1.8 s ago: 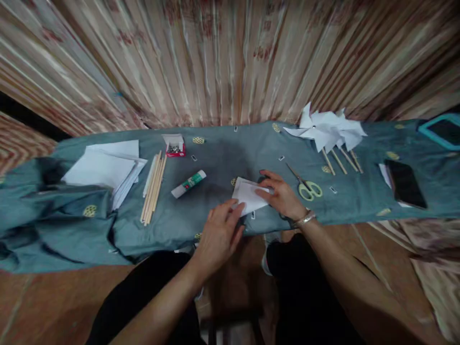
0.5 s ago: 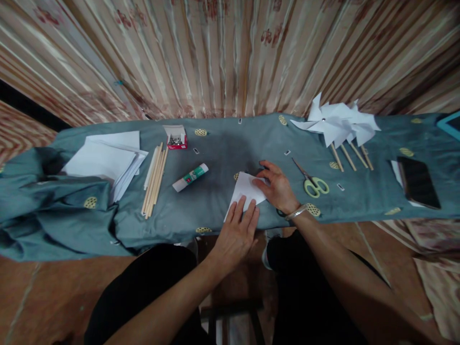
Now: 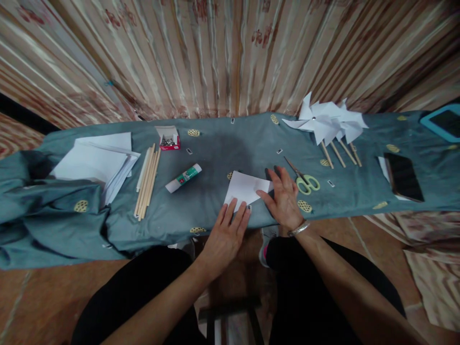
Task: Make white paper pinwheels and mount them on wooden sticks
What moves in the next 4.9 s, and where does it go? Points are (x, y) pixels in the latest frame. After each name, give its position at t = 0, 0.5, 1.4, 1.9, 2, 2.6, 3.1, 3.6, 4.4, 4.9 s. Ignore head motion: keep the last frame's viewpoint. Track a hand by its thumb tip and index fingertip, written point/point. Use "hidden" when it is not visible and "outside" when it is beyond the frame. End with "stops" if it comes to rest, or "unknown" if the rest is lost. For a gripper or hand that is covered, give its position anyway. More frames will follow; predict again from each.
white square paper sheet: (244, 189) (244, 192) (268, 164) (257, 184) (256, 186) (244, 191) (239, 188) (235, 187) (238, 186) (238, 190)
left hand: (240, 231)/(249, 212) (216, 249)/(227, 227) (240, 203)/(241, 173) (245, 199)/(250, 200) (241, 201)/(248, 201) (233, 211)/(235, 210) (228, 209)/(238, 192) (248, 223)/(245, 197) (248, 226)/(245, 198) (219, 242)/(222, 215)
right hand: (261, 190)/(268, 171) (279, 182)/(276, 172) (288, 178)/(288, 182) (271, 205)/(257, 200) (275, 202)/(258, 191) (263, 197)/(259, 199) (248, 183)/(248, 184) (246, 182)/(246, 182) (246, 192)/(252, 171) (272, 183)/(277, 167)

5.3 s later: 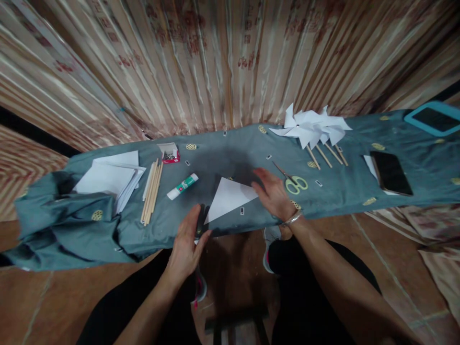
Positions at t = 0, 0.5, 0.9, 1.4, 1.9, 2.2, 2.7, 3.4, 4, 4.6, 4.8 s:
white square paper sheet: (229, 197) (232, 203) (236, 188) (246, 185) (232, 170) (227, 170) (211, 143) (198, 154) (210, 158) (215, 156) (216, 157)
scissors with light green handles: (290, 179) (290, 179) (290, 179) (290, 179) (289, 179) (282, 182) (262, 181) (242, 207) (243, 204) stops
left hand: (207, 232)/(200, 207) (209, 203)/(198, 185) (232, 200)/(232, 207) (232, 191)/(230, 192) (223, 176)/(217, 177) (214, 177)/(208, 174) (191, 155)/(184, 149) (181, 168)/(178, 169) (192, 167)/(187, 164) (194, 168)/(190, 163) (196, 168)/(191, 163)
right hand: (253, 185)/(250, 173) (249, 187)/(244, 188) (260, 171)/(257, 166) (245, 186)/(246, 183) (293, 185)/(293, 180) (287, 189)/(284, 184) (263, 186)/(254, 185) (242, 220)/(227, 210) (245, 217)/(230, 206) stops

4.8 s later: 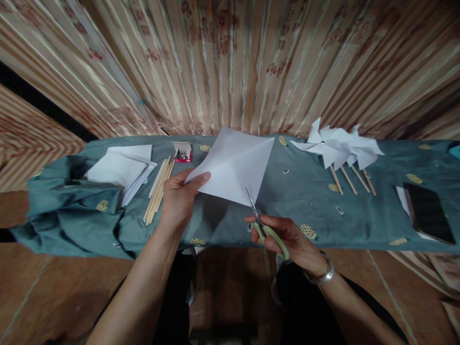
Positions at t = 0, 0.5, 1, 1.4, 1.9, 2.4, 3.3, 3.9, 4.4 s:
white square paper sheet: (234, 166) (233, 166) (234, 167) (233, 167) (232, 168) (238, 173) (244, 176) (248, 180) (251, 180)
scissors with light green handles: (261, 224) (261, 225) (261, 224) (262, 223) (260, 222) (260, 222) (265, 219) (268, 219) (269, 218)
left hand: (211, 175)/(206, 168) (210, 174)/(204, 168) (212, 175)/(206, 169) (211, 175)/(206, 171) (210, 175)/(205, 172) (214, 177)/(210, 172) (222, 180)/(217, 181) (227, 183)/(223, 181) (228, 184)/(226, 182)
right hand: (260, 243)/(243, 221) (262, 242)/(243, 221) (260, 243)/(243, 222) (256, 242)/(243, 225) (252, 239)/(244, 225) (252, 238)/(243, 224) (254, 238)/(248, 220) (255, 235)/(250, 217) (257, 233)/(251, 216)

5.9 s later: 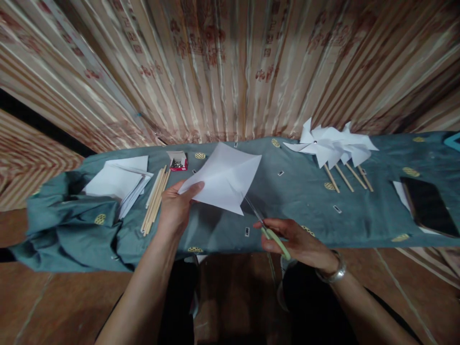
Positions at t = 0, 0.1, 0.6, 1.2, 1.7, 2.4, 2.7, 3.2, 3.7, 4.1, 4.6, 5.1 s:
white square paper sheet: (225, 176) (223, 176) (250, 216) (255, 187) (228, 169) (227, 171) (227, 170) (227, 171) (227, 169) (232, 171) (235, 173) (238, 172)
scissors with light green handles: (266, 228) (274, 224) (288, 203) (281, 200) (275, 214) (254, 233) (255, 232) (253, 231) (253, 230) (253, 228) stops
left hand: (206, 185)/(202, 182) (204, 184)/(200, 181) (239, 206)/(233, 201) (267, 211)/(261, 204) (242, 190)/(234, 182) (238, 190)/(233, 182) (239, 191)/(234, 184) (238, 192)/(235, 197) (236, 194)/(233, 197) (239, 195)/(237, 194) (242, 197)/(240, 196) (244, 199)/(243, 200)
right hand: (258, 247)/(253, 232) (265, 238)/(261, 225) (274, 211)/(279, 193) (263, 204)/(268, 195) (265, 220)/(258, 213) (250, 245)/(239, 236) (249, 245)/(240, 236) (246, 245)/(240, 234) (244, 243)/(240, 233) (245, 241)/(240, 231) (245, 240)/(241, 229) (245, 237)/(241, 228)

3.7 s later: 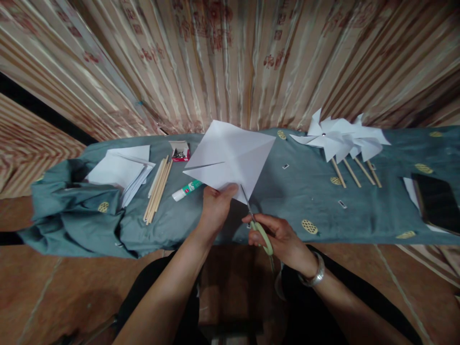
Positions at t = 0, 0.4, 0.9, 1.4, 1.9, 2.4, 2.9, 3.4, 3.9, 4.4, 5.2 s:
white square paper sheet: (231, 159) (236, 161) (239, 163) (243, 163) (242, 167) (244, 169) (246, 171) (244, 171) (234, 162) (220, 160) (259, 192)
scissors with light green handles: (255, 221) (255, 219) (256, 219) (257, 217) (257, 216) (259, 214) (260, 214) (260, 213) (256, 218) (285, 211) (296, 190)
left hand: (240, 185)/(237, 188) (243, 186)/(240, 185) (246, 188)/(244, 187) (247, 191)/(247, 191) (250, 194)/(248, 195) (251, 195)/(250, 195) (252, 197)/(251, 194) (252, 196)/(250, 192) (244, 187)/(239, 181) (230, 186)/(226, 183) (246, 204)/(244, 202)
right hand: (246, 234)/(242, 224) (247, 232)/(242, 222) (248, 231)/(243, 220) (248, 228)/(244, 219) (248, 227)/(253, 232) (248, 225)/(251, 226) (250, 224)/(251, 225) (249, 222)/(251, 225) (249, 231)/(245, 224) (284, 218)/(268, 214) (279, 198)/(279, 195)

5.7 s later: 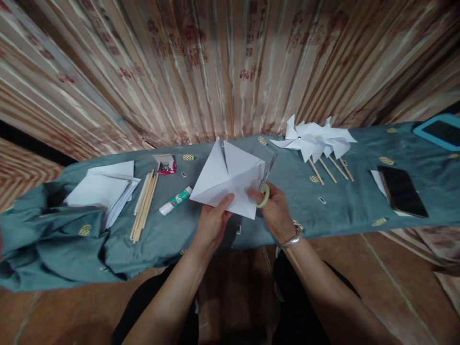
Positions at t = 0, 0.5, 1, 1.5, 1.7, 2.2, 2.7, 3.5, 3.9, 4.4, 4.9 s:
white square paper sheet: (229, 179) (198, 171) (198, 174) (202, 175) (201, 175) (200, 175) (204, 178) (209, 179) (210, 179) (211, 179) (216, 181)
scissors with light green handles: (264, 187) (243, 211) (235, 229) (236, 229) (236, 229) (236, 229) (235, 228) (236, 226) (238, 225) stops
left hand: (236, 194)/(230, 185) (208, 187)/(196, 174) (207, 190)/(197, 178) (210, 191)/(199, 177) (210, 191)/(199, 178) (208, 191)/(198, 179) (210, 193)/(203, 182) (214, 194)/(208, 185) (218, 196)/(210, 185) (217, 195)/(210, 185) (222, 197)/(213, 184)
right hand: (247, 189)/(249, 186) (233, 218)/(228, 210) (226, 247)/(221, 236) unknown

